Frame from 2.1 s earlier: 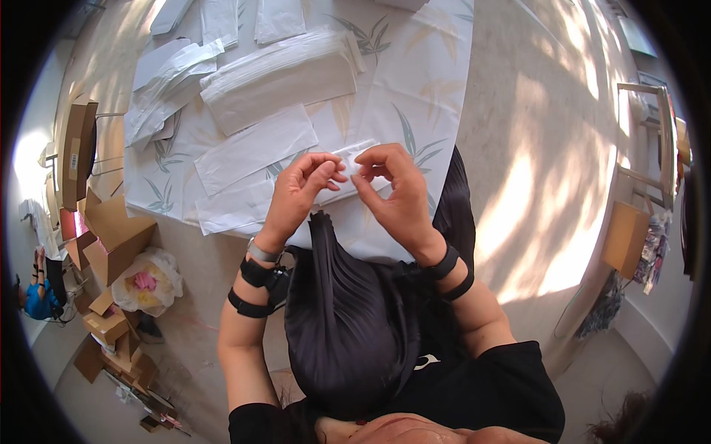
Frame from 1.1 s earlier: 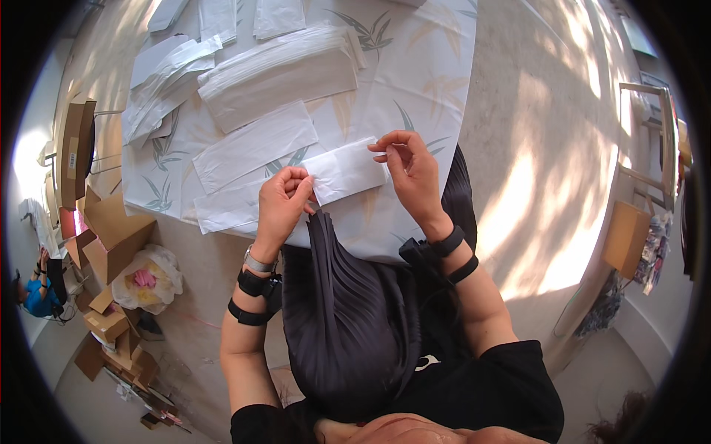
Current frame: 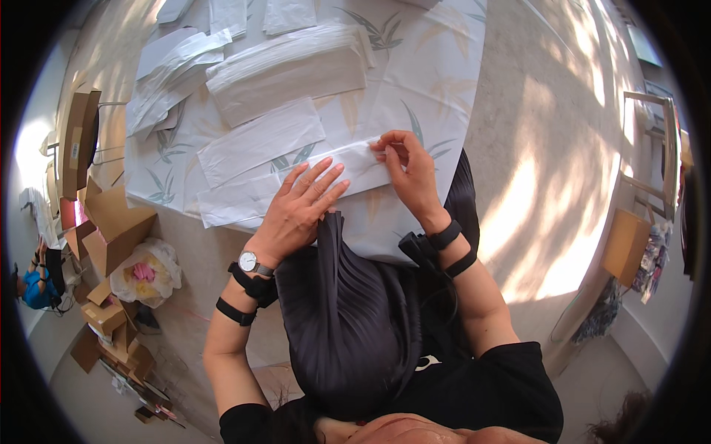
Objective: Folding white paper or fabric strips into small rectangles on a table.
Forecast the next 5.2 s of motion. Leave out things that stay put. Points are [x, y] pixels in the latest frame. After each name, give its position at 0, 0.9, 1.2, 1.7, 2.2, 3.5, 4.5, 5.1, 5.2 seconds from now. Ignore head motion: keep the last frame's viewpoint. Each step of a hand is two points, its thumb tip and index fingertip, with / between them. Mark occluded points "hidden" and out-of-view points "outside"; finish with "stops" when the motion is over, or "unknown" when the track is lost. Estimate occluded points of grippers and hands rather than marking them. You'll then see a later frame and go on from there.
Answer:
long white paper strip: [253, 196] [253, 196] [242, 211] [252, 187] [293, 173] [378, 164] [301, 162] [256, 168] [280, 154]
folded white paper rectangle: [355, 168] [331, 179] [331, 179] [331, 179] hidden hidden hidden hidden hidden
left hand: [326, 206]/[346, 179] [218, 212]/[191, 215] [215, 216]/[209, 220] [282, 202]/[243, 185] [294, 204]/[250, 189] [305, 195]/[294, 193] [305, 207]/[296, 200] [321, 223]/[327, 203] [326, 217]/[328, 194]
right hand: [388, 148]/[383, 140] [338, 215]/[324, 167] [341, 206]/[325, 167] [253, 198]/[266, 175] [333, 164]/[330, 148] [471, 157]/[465, 141] [308, 162]/[300, 137] [259, 173]/[247, 146] [293, 168]/[279, 136]

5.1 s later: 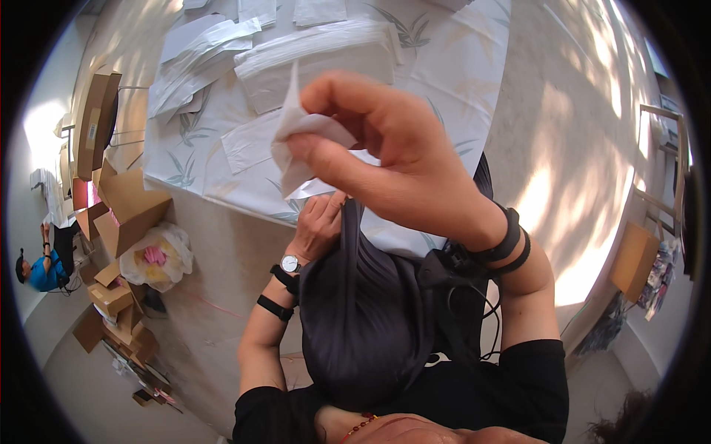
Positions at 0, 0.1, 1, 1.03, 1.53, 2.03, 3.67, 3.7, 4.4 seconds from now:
long white paper strip: [291, 150] [316, 139] [392, 156] [393, 156] [391, 155] [397, 149] [379, 158] stops
left hand: [342, 213]/[349, 194] [347, 208]/[351, 185] [350, 210]/[346, 196] [350, 210]/[346, 195] [353, 208]/[350, 190] [341, 211]/[342, 199] [335, 182]/[332, 181] [336, 182]/[333, 180] [338, 176]/[335, 174]
right hand: [301, 152]/[289, 125] [334, 150]/[321, 119] [470, 148]/[468, 137] [470, 147]/[468, 136] [470, 148]/[477, 127] [363, 171]/[354, 164] [415, 176]/[418, 163] [416, 177]/[418, 164] [418, 180]/[420, 169]

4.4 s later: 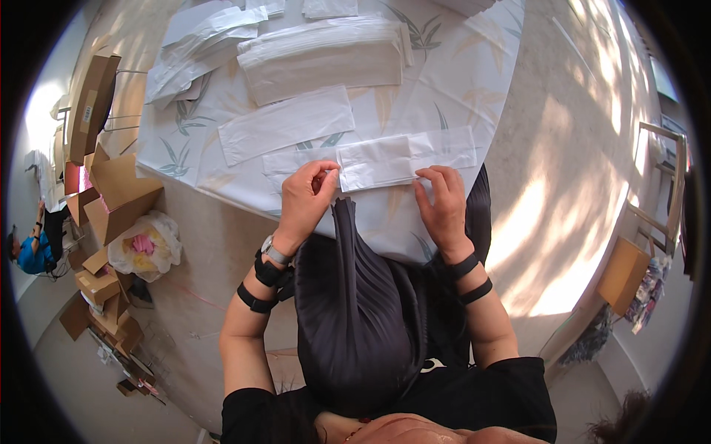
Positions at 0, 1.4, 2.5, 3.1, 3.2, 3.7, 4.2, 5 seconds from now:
long white paper strip: [379, 159] [386, 158] [384, 159] [384, 159] [384, 159] [391, 149] [384, 146] [375, 145]
left hand: [336, 176]/[333, 173] [343, 178]/[336, 172] [347, 174]/[341, 173] [343, 173]/[340, 173] [344, 174]/[340, 174] [325, 173]/[317, 171] [291, 186]/[275, 181] [281, 191]/[274, 191]
right hand: [417, 185]/[421, 173] [458, 157]/[473, 139] [437, 178]/[439, 163] [435, 177]/[436, 172] [434, 179]/[436, 174] [370, 186]/[361, 171] [357, 177]/[349, 158] [354, 181]/[346, 151]

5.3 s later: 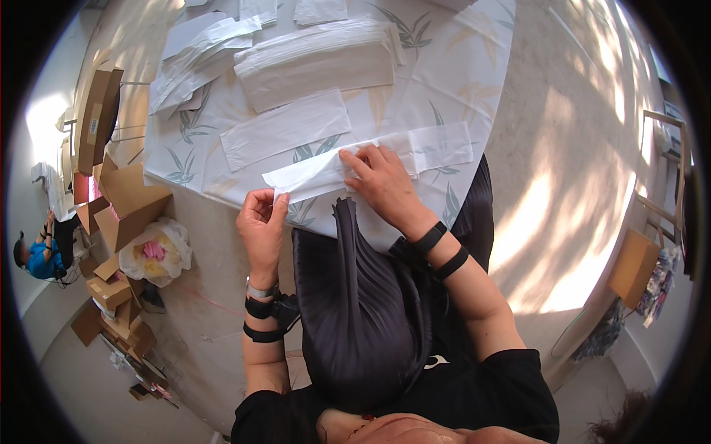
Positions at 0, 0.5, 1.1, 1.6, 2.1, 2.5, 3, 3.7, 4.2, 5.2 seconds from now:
long white paper strip: [372, 145] [390, 144] [393, 151] [389, 156] [387, 153] [387, 153] [397, 150] stops
left hand: [285, 197]/[276, 194] [331, 185]/[319, 183] [374, 176]/[365, 170] [328, 164]/[334, 143] [335, 196]/[356, 172] [337, 199]/[355, 175] [332, 188]/[345, 166] [336, 153]/[333, 145] [337, 155]/[337, 145] [318, 128]/[313, 123]
right hand: [351, 183]/[344, 153] [350, 183]/[345, 154] [404, 163]/[405, 142] [404, 160]/[408, 133] [404, 158]/[408, 129] [408, 156]/[412, 126] [363, 184]/[359, 170] [367, 192]/[355, 179] stops

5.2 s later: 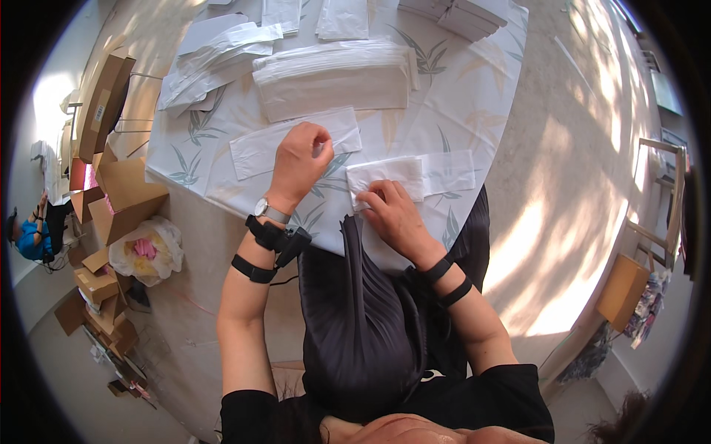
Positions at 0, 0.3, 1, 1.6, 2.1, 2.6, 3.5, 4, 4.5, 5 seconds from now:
long white paper strip: [409, 173] [409, 173] [409, 173] [409, 173] [409, 173] [409, 173] [409, 173] [409, 173] [409, 173] [442, 172]
long white paper strip: [276, 142] [287, 140] [313, 136] [317, 168] [330, 191] [317, 197] [346, 192] [366, 186] [315, 192] [315, 192]
left hand: [329, 144]/[325, 138] [334, 144]/[330, 142] [307, 149]/[303, 145] [319, 190]/[313, 178] [313, 198]/[312, 190] [231, 226]/[228, 220] [348, 213]/[344, 186] [356, 208]/[359, 177] [367, 202]/[381, 180] [373, 208]/[387, 189]
right hand: [369, 214]/[361, 196] [370, 214]/[361, 196] [359, 206]/[357, 186] [325, 192]/[325, 174] [356, 198]/[356, 187] [404, 195]/[400, 198] [416, 196]/[414, 202] [417, 196]/[416, 203] [460, 178]/[473, 169] [461, 174]/[476, 161]

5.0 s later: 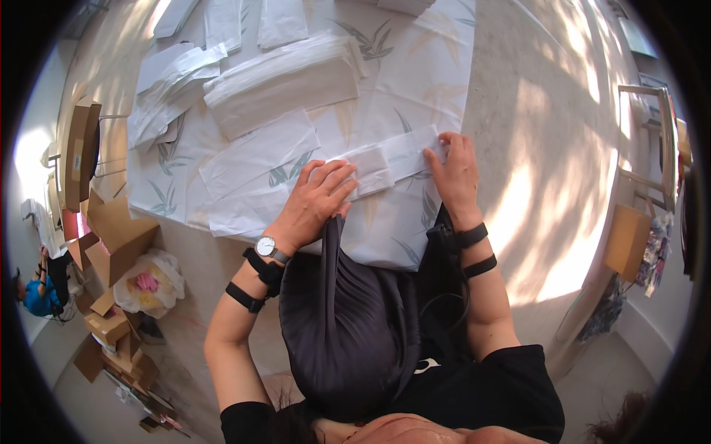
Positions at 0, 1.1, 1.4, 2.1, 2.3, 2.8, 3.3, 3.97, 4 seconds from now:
long white paper strip: [405, 154] [403, 154] [393, 161] [360, 165] [358, 165] [351, 173] stops
left hand: [345, 204]/[355, 182] [362, 199]/[381, 171] [364, 198]/[383, 172] [326, 176]/[335, 174] [328, 179]/[330, 175] [329, 181]/[327, 171] stops
right hand: [430, 153]/[443, 137] [439, 146]/[442, 140] [412, 163]/[422, 145] [340, 195]/[341, 177] [337, 200]/[340, 180] [385, 189]/[387, 174] [387, 187]/[386, 177] [380, 171]/[375, 163] [380, 171]/[375, 162]

